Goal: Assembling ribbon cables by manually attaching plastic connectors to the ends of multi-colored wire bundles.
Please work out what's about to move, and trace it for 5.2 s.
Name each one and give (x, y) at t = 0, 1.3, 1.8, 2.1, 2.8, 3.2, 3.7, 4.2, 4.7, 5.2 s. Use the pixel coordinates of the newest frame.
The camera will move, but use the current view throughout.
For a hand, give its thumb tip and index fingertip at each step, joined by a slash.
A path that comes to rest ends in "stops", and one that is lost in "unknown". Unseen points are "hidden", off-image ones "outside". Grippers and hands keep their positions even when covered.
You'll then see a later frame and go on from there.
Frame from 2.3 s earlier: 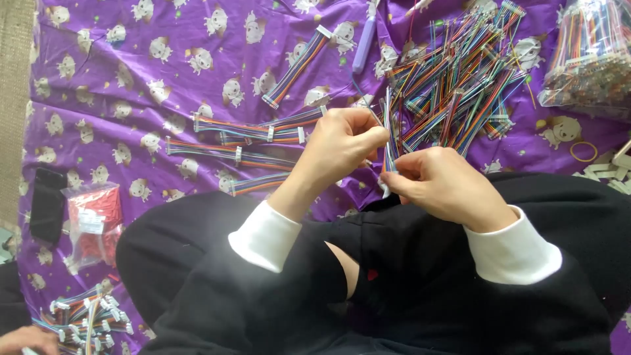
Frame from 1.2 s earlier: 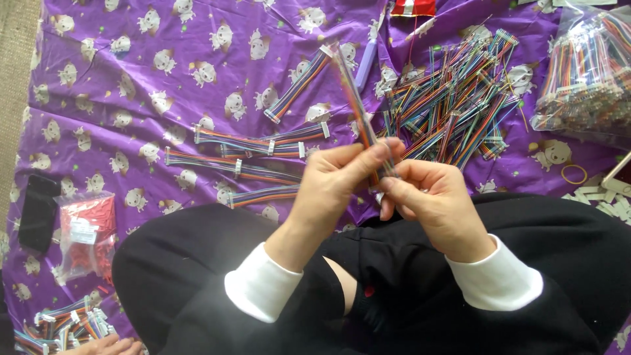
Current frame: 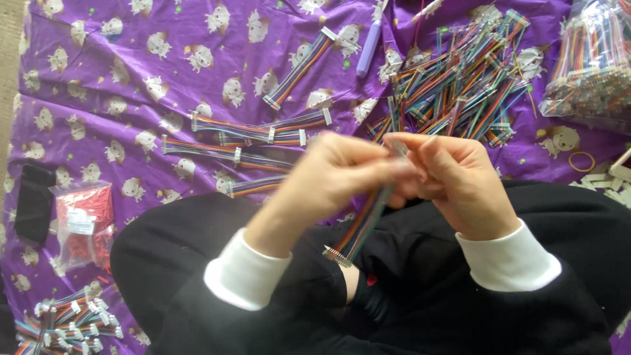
rainbow ribbon cable: (369, 205) (363, 208) (394, 157) (395, 154) (397, 148) (396, 149) (399, 148) (372, 190) (373, 196) (371, 197)
left hand: (405, 168)/(413, 180) (405, 182)/(403, 196) (400, 160)/(410, 156) (400, 159)/(407, 157) (395, 154)/(396, 147) (400, 158)/(407, 163) (397, 157)/(401, 147) (401, 157)/(410, 162) (405, 166)/(416, 165) (404, 164)/(415, 164)
right hand: (434, 145)/(393, 140) (411, 155)/(397, 158) (436, 136)/(411, 142) (427, 147)/(409, 146) (420, 145)/(412, 143) (423, 149)/(414, 140) (422, 144)/(413, 142) (426, 142)/(406, 139) (427, 143)/(407, 147) (429, 146)/(409, 147)

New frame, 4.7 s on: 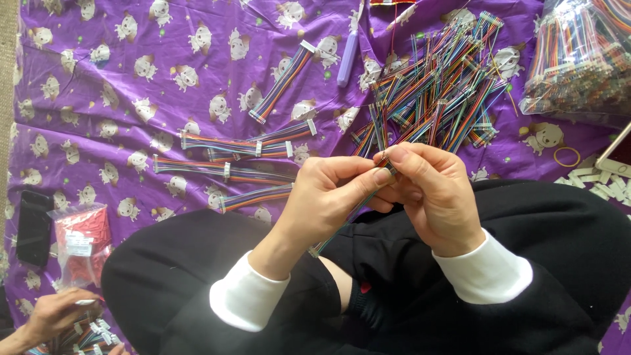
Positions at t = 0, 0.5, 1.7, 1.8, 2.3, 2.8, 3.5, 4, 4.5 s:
rainbow ribbon cable: (354, 207) (353, 208) (377, 162) (376, 161) (349, 167) (325, 195) stops
white plastic connector: hidden hidden (402, 170) (395, 165) (366, 174) (377, 172) stops
white plastic connector: hidden hidden (418, 184) (416, 177) (413, 186) (410, 197) (415, 197) stops
left hand: (382, 177)/(394, 176) (381, 176)/(393, 174) (374, 169)/(382, 168) (372, 167)/(382, 168) (349, 174)/(358, 177) (355, 187)/(359, 196) (357, 185)/(361, 191) (357, 188)/(359, 194) (355, 189)/(355, 197)
right hand: (403, 154)/(384, 158) (405, 156)/(387, 158) (408, 141)/(378, 139) (409, 159)/(383, 120) (378, 172)/(368, 158) (384, 178)/(362, 150) (393, 176)/(371, 162) stops

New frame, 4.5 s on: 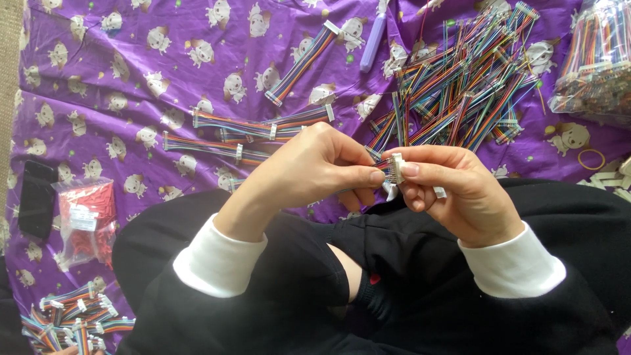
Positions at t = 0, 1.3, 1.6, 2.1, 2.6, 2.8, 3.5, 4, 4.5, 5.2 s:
rainbow ribbon cable: (345, 183) (374, 173) (373, 176) (375, 175) (377, 167) (376, 166) (378, 164) (377, 162) (382, 162) (342, 161)
left hand: (378, 179)/(376, 188) (378, 181)/(381, 187) (377, 185)/(377, 190) (378, 185)/(376, 190) (383, 180)/(383, 185) (377, 180)/(375, 188) (380, 173)/(378, 180) (377, 174)/(365, 181) (379, 171)/(369, 184) (386, 165)/(374, 161)
right hand: (412, 169)/(391, 156) (400, 175)/(392, 165) (394, 185)/(386, 173) (408, 177)/(395, 167) (400, 168)/(391, 161) (397, 172)/(391, 165) (398, 170)/(390, 161) (400, 163)/(392, 153) (396, 172)/(388, 161) (407, 158)/(399, 147)

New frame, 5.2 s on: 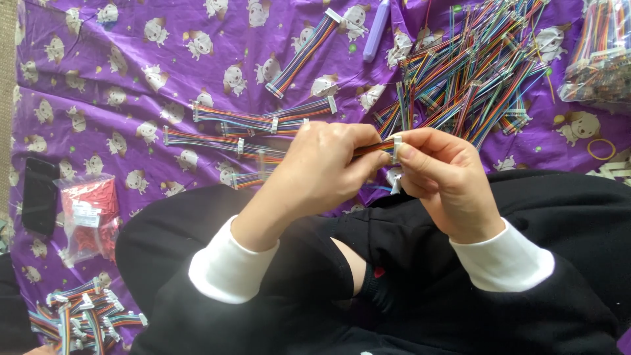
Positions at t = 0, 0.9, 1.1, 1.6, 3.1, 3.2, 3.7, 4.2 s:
rainbow ribbon cable: (335, 155) (337, 147) (339, 143) (338, 144) (267, 144) (252, 143) stops
rainbow ribbon cable: (403, 116) (403, 116) (403, 116) (403, 116) (385, 130) (375, 127) (366, 76) (368, 81)
white plastic connector: (397, 149) (405, 140) (407, 140) (403, 141) hidden (276, 108) stops
left hand: (381, 158)/(369, 155) (386, 158)/(371, 162) (381, 157)/(374, 159) (383, 159)/(379, 157) (331, 138)/(328, 138) (350, 135)/(355, 145) (387, 111)/(386, 97) (389, 126)/(394, 131)
right hand: (404, 150)/(396, 140) (414, 140)/(403, 128) (417, 141)/(403, 129) (414, 143)/(402, 130) (385, 160)/(396, 162) (385, 154)/(390, 168) (378, 162)/(359, 164) (379, 165)/(382, 184)

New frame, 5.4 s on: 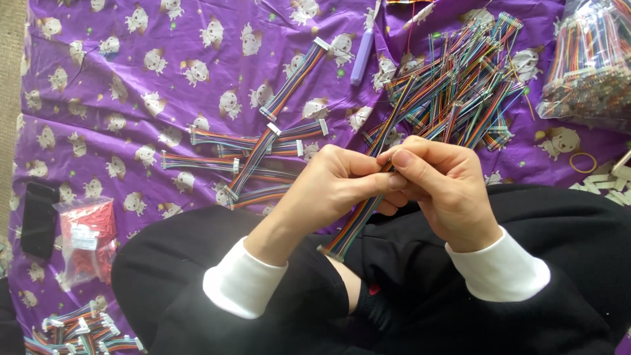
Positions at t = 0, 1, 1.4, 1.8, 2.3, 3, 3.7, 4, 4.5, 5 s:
rainbow ribbon cable: (362, 209) (360, 201) (365, 191) (359, 203) (360, 201) (365, 197) (364, 207) (365, 213) (361, 216) (381, 181)
left hand: (394, 180)/(403, 188) (391, 174)/(396, 180) (388, 175)/(389, 180) (390, 176)/(398, 180) (391, 179)/(396, 179) (392, 177)/(399, 174) (391, 180)/(387, 197) (390, 184)/(399, 190) (396, 180)/(401, 187) (393, 172)/(405, 174)
right hand: (402, 158)/(385, 164) (405, 158)/(398, 152) (399, 162)/(400, 157) (405, 163)/(396, 158) (402, 168)/(399, 162) (404, 166)/(407, 164) (409, 157)/(397, 174) (404, 158)/(377, 164) (405, 153)/(390, 159) (416, 149)/(397, 153)

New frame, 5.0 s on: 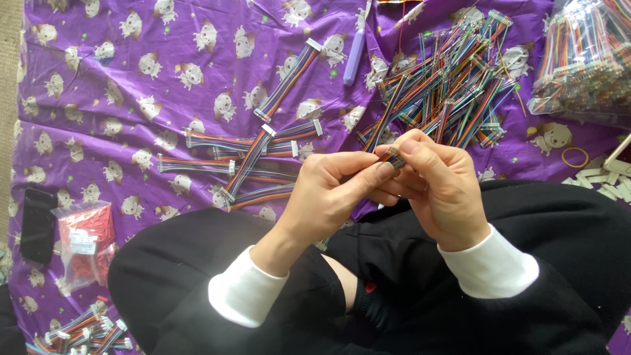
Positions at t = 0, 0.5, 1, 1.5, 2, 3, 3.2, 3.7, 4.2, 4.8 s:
rainbow ribbon cable: (375, 180) (370, 186) (370, 191) (356, 203) (360, 202) (367, 184) (368, 180) (356, 165) (354, 176) (332, 200)
white plastic connector: hidden hidden hidden hidden hidden hidden hidden (382, 157) (376, 181) (379, 181)
left hand: (386, 171)/(398, 173) (386, 174)/(399, 171) (388, 175)/(403, 170) (387, 178)/(396, 183) (384, 177)/(397, 175) (382, 174)/(392, 178) (380, 175)/(390, 176) (357, 168)/(366, 169) (359, 179)/(372, 183) (359, 194)/(366, 200)
right hand: (410, 147)/(390, 152) (410, 148)/(390, 155) (410, 153)/(390, 157) (404, 154)/(394, 184) (410, 149)/(384, 158) (404, 149)/(382, 152) (409, 146)/(383, 155) (391, 166)/(375, 131) (382, 185)/(364, 172) (392, 180)/(373, 165)

